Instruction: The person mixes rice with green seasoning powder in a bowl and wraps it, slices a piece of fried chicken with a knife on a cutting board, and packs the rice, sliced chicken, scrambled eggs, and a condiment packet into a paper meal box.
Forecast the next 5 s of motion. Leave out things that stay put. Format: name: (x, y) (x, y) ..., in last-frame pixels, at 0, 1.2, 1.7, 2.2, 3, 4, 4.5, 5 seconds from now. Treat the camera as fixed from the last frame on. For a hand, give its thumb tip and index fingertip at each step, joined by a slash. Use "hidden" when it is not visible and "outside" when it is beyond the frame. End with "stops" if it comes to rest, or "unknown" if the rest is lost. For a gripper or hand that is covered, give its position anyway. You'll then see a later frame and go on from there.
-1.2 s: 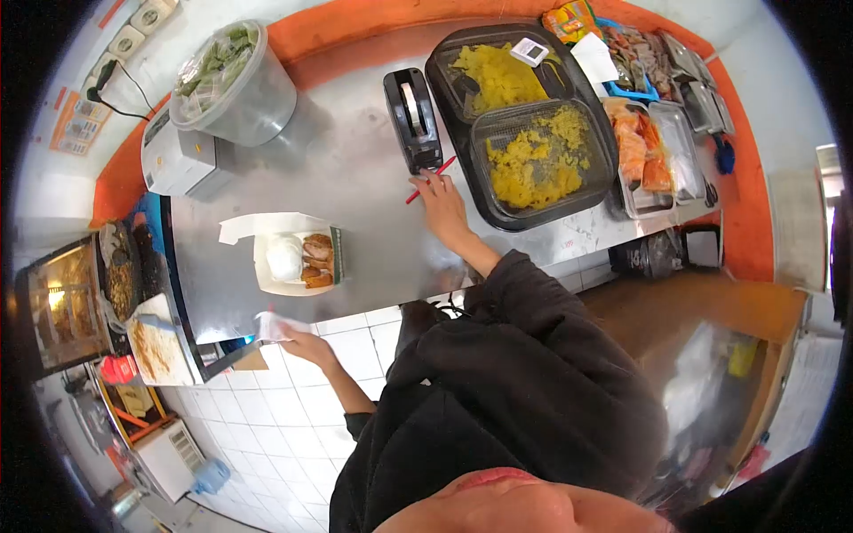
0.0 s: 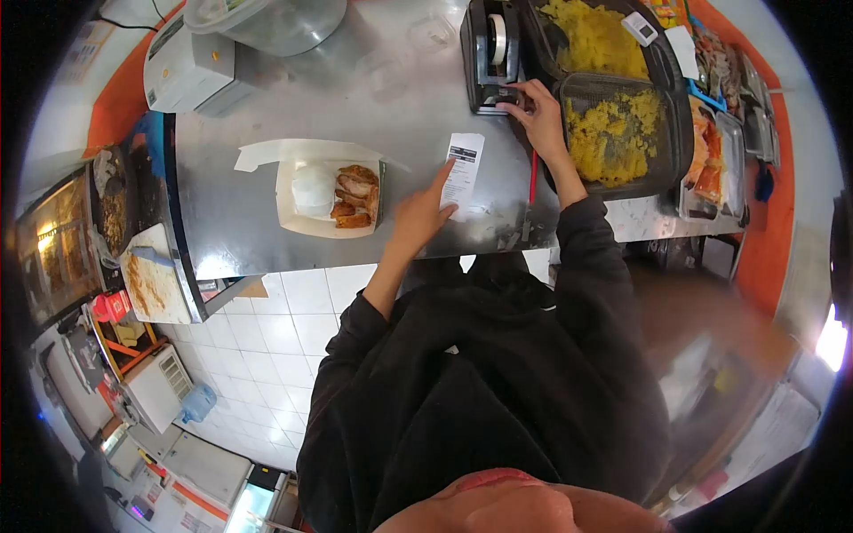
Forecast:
black tape dispenser: (492, 56) (485, 98) stops
black mesh food cover: (602, 87) (600, 87) (650, 52) outside outside stops
gray serving spoon: hidden hidden hidden (565, 15) (585, 40) (563, 44) (575, 39) (590, 16)
scoop of scrambled eggs: hidden hidden hidden hidden hidden hidden (562, 45) (581, 10)
left hand: (453, 211)/(449, 161) (570, 189)/(562, 184) (647, 125)/(662, 142) unknown
right hand: (501, 107)/(509, 87) (627, 205)/(624, 194) (668, 145)/(666, 142) (563, 55)/(554, 44) (591, 70)/(590, 67) (584, 71)/(581, 70) (590, 48)/(582, 56) (615, 43)/(597, 41)

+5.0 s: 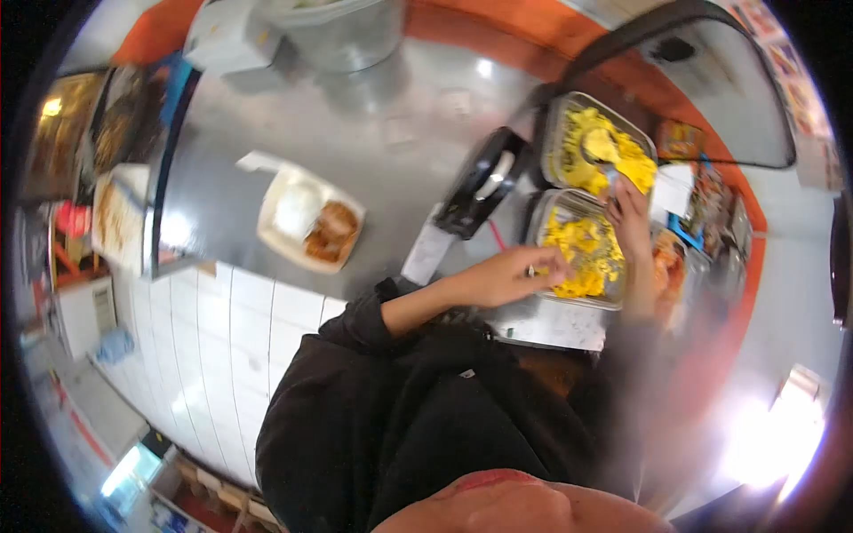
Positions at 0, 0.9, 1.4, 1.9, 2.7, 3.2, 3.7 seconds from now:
gray serving spoon: (604, 157) (326, 213) hidden hidden (495, 174) stops
scoop of scrambled eggs: (600, 144) (322, 207) stops
clear packet of green condiment: hidden hidden hidden hidden (280, 207) (239, 212) (264, 205)
left hand: (554, 265)/(561, 262) (223, 252)/(237, 259) (240, 224)/(251, 222) (213, 249)/(221, 244) (275, 214)/(287, 193) (243, 221)/(247, 195) (280, 227)/(261, 179)
right hand: (616, 183)/(601, 174) (382, 254)/(367, 220) (577, 136)/(585, 121) outside (281, 203)/(284, 195) outside (267, 217)/(279, 208)

